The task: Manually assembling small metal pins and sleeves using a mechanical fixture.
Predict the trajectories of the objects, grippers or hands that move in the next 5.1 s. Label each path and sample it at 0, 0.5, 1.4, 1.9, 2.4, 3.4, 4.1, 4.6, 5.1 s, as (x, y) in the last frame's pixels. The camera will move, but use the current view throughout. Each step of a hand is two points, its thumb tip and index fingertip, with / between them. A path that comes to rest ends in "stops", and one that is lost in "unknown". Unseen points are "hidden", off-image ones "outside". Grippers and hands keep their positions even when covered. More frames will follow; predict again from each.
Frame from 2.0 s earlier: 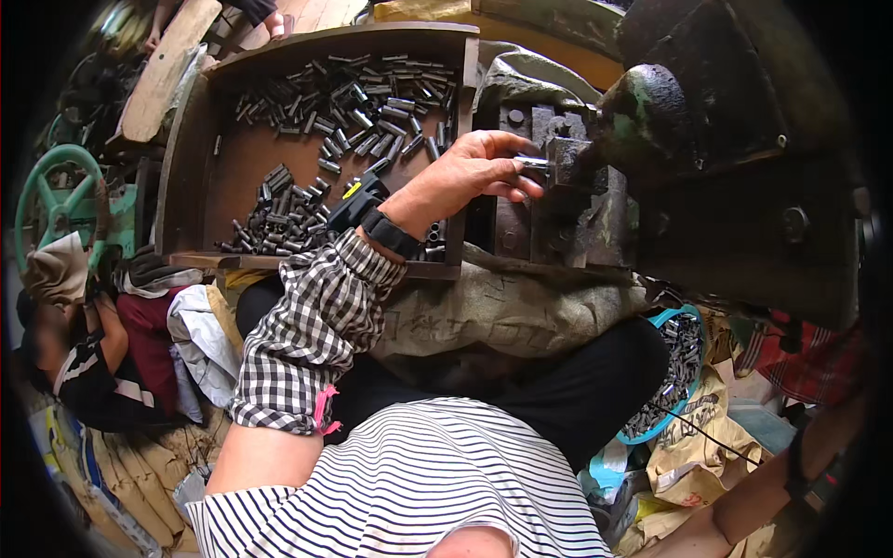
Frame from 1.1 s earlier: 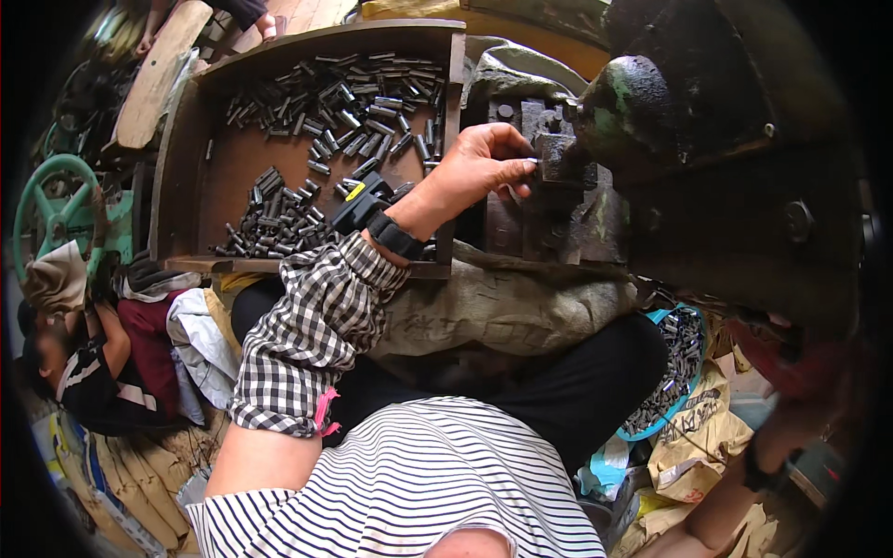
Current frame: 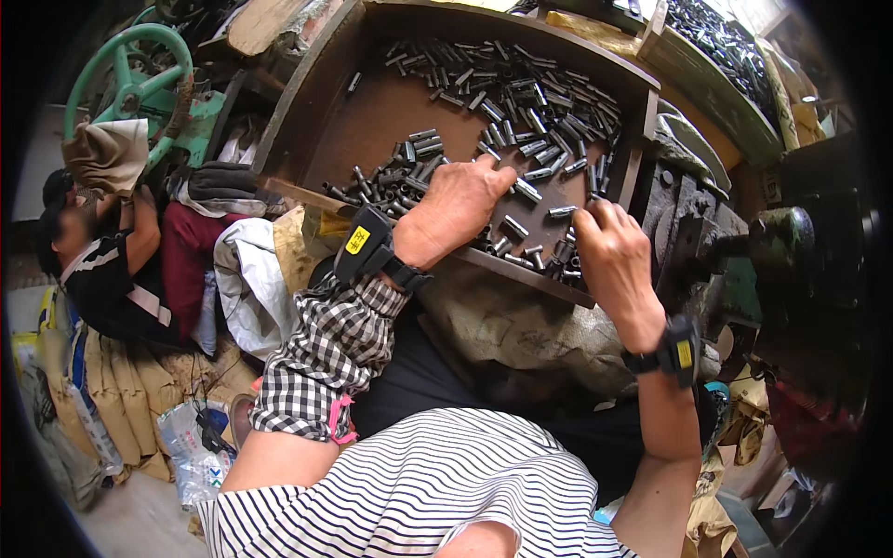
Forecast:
metal sleeve: hidden (569, 208) (614, 220) (646, 213) (629, 221) (622, 216) (586, 185) hidden hidden
metal pin: hidden hidden (600, 228) (608, 219) (600, 214) (610, 213) (583, 181) hidden hidden
metal sleeve: hidden hidden hidden hidden hidden hidden hidden (600, 171) (612, 211)
left hand: (492, 194)/(499, 182) (519, 194)/(519, 189) (605, 225)/(601, 213) (600, 218)/(595, 209) (600, 214)/(605, 212) (607, 204)/(609, 206) (580, 191)/(588, 172) (550, 180)/(552, 166) (566, 213)/(562, 204)
right hand: (587, 239)/(583, 231) (573, 219)/(578, 208) (626, 224)/(619, 221) (652, 216)/(648, 214) (633, 222)/(630, 213) (638, 214)/(633, 223) (616, 188)/(614, 198) (602, 177)/(612, 163) (607, 222)/(619, 216)

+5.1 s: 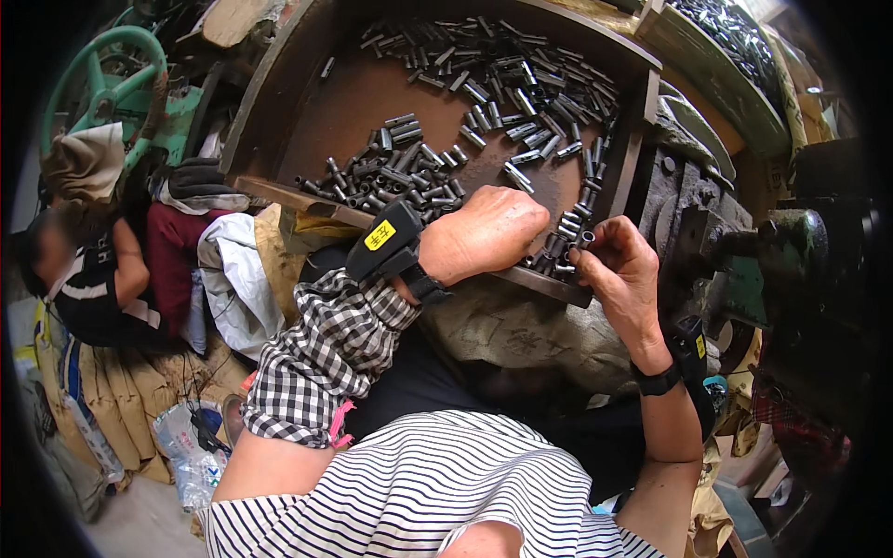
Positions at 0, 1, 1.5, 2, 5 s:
metal sleeve: (586, 239) (600, 223) (598, 230) (593, 231) (682, 243)
metal pin: hidden (582, 217) (584, 224) (586, 227) (673, 240)
left hand: (529, 238)/(524, 228) (586, 221)/(587, 215) (584, 225)/(583, 219) (592, 226)/(587, 229) (675, 242)/(673, 237)
right hand: (578, 253)/(595, 246) (620, 221)/(614, 226) (620, 221)/(612, 226) (613, 228)/(606, 229) unknown

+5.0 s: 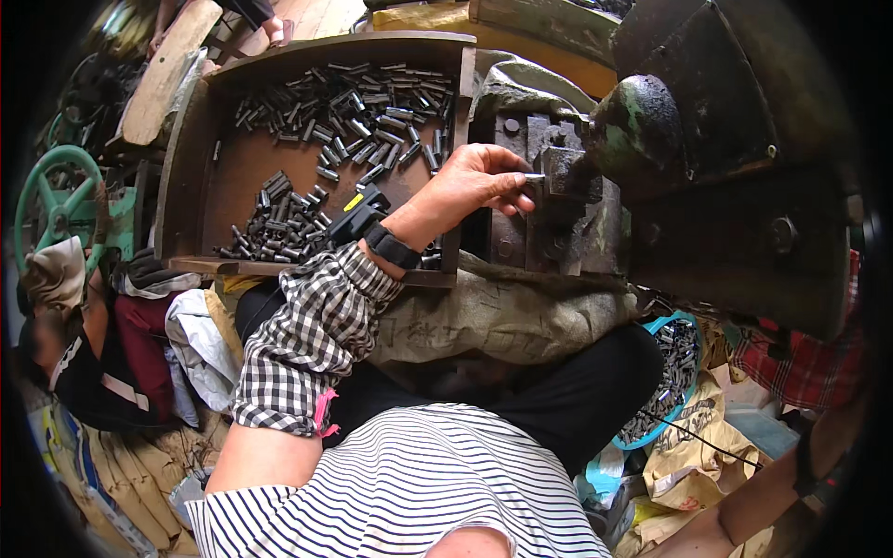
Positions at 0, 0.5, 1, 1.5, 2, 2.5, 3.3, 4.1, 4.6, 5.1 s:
press handwheel wrapped in red plaid cloth: hidden (793, 352) (681, 324) stops
metal sleeve: hidden hidden hidden hidden (463, 184) (448, 194) (436, 207) (431, 204) (434, 214) (369, 164)
left hand: (524, 178)/(529, 172) (535, 179)/(529, 173) (399, 212)/(398, 194) (382, 207)/(377, 198) (427, 214)/(420, 198) (428, 213)/(422, 201) (412, 195)/(421, 192) (415, 193)/(429, 194) (425, 232)/(439, 197) (367, 171)/(381, 164)

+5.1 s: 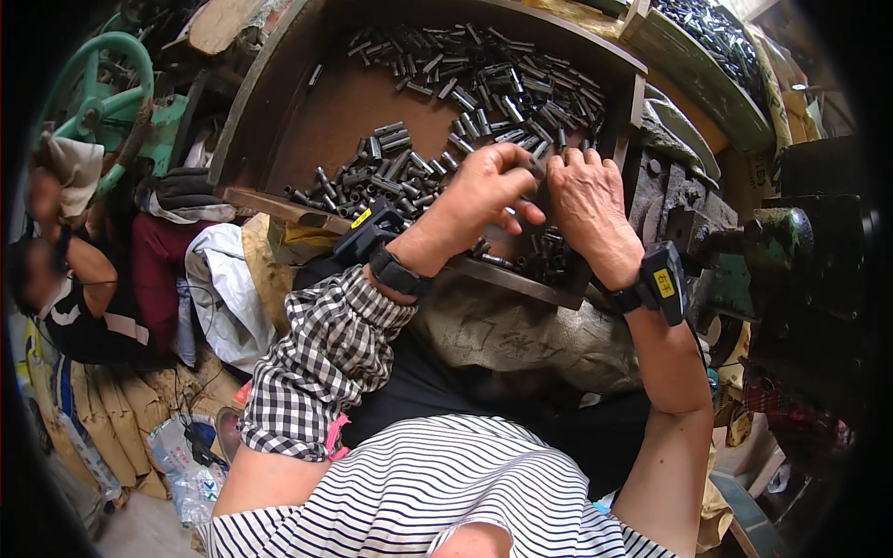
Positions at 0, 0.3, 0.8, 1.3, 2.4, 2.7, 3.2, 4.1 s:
metal sleeve: hidden (587, 171) (588, 224) (593, 225) (592, 225) (597, 239) (591, 253) (551, 219)
metal pin: hidden hidden hidden (574, 208) (578, 217) (583, 235) (580, 251) (538, 214)
left hand: (534, 178)/(543, 175) (553, 231)/(553, 215) (549, 232)/(538, 216) (580, 217)/(572, 224) (575, 209)/(581, 208) (579, 234)/(586, 225) (586, 274)/(600, 245) (534, 211)/(536, 207)
right hand: (565, 185)/(563, 169) (577, 178)/(590, 171) (591, 237)/(595, 225) (599, 239)/(592, 231) (614, 230)/(608, 222) (620, 235)/(617, 229) (609, 249)/(608, 238) (720, 395)/(732, 378)

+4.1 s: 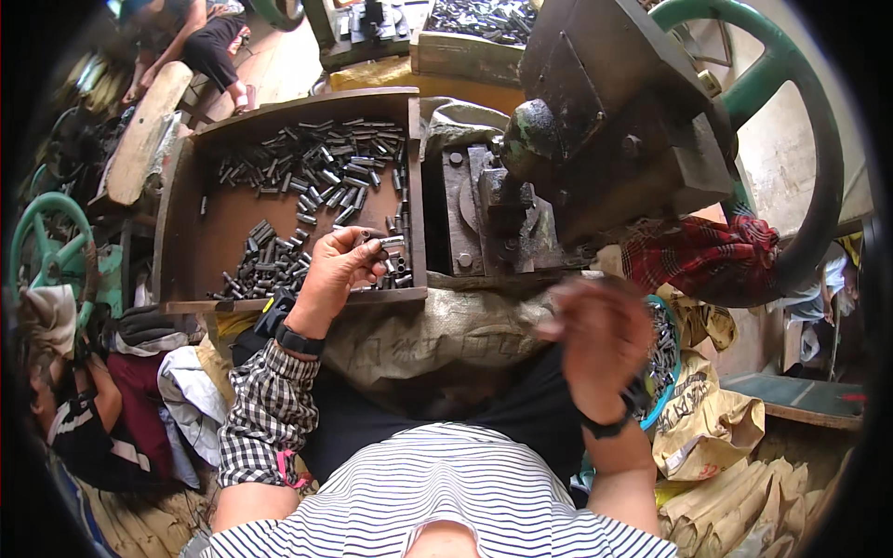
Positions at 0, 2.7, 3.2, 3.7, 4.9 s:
press handwheel wrapped in red plaid cloth: (712, 255) hidden (772, 279) (619, 244) (619, 244)
metal sleeve: (393, 241) (500, 195) (506, 190) hidden hidden
metal pin: (381, 243) (491, 197) hidden hidden hidden
left hand: (374, 242)/(380, 238) (487, 195)/(493, 188) (504, 191)/(502, 189) (372, 243)/(374, 230) (354, 273)/(341, 263)

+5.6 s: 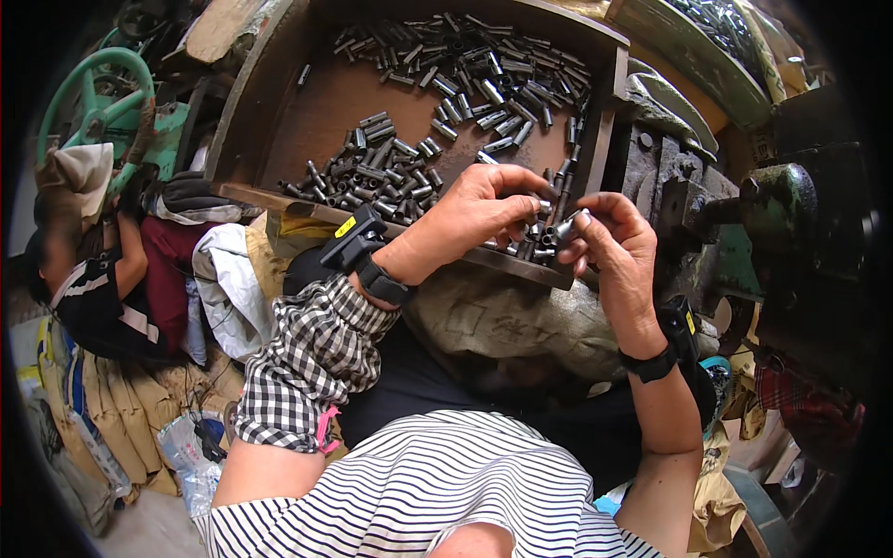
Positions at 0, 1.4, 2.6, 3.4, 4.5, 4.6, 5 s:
metal sleeve: (568, 226) (549, 286) hidden hidden hidden hidden hidden
metal pin: (543, 206) (540, 286) hidden hidden hidden hidden hidden
metal sleeve: hidden hidden (534, 206) (548, 211) (553, 201) (554, 203) (553, 216)
metal pin: hidden hidden hidden (526, 205) (538, 196) (541, 198) (542, 217)
left hand: (541, 205)/(550, 203) (542, 297)/(563, 269) (476, 210)/(463, 196) (526, 195)/(527, 195) (531, 191)/(539, 187) (533, 196)/(541, 189) (545, 230)/(563, 184)
right hand: (584, 215)/(580, 207) (557, 283)/(543, 235) (551, 221)/(555, 202) (569, 205)/(566, 205) (579, 198)/(575, 202) (578, 199)/(574, 203) (570, 207)/(570, 205)

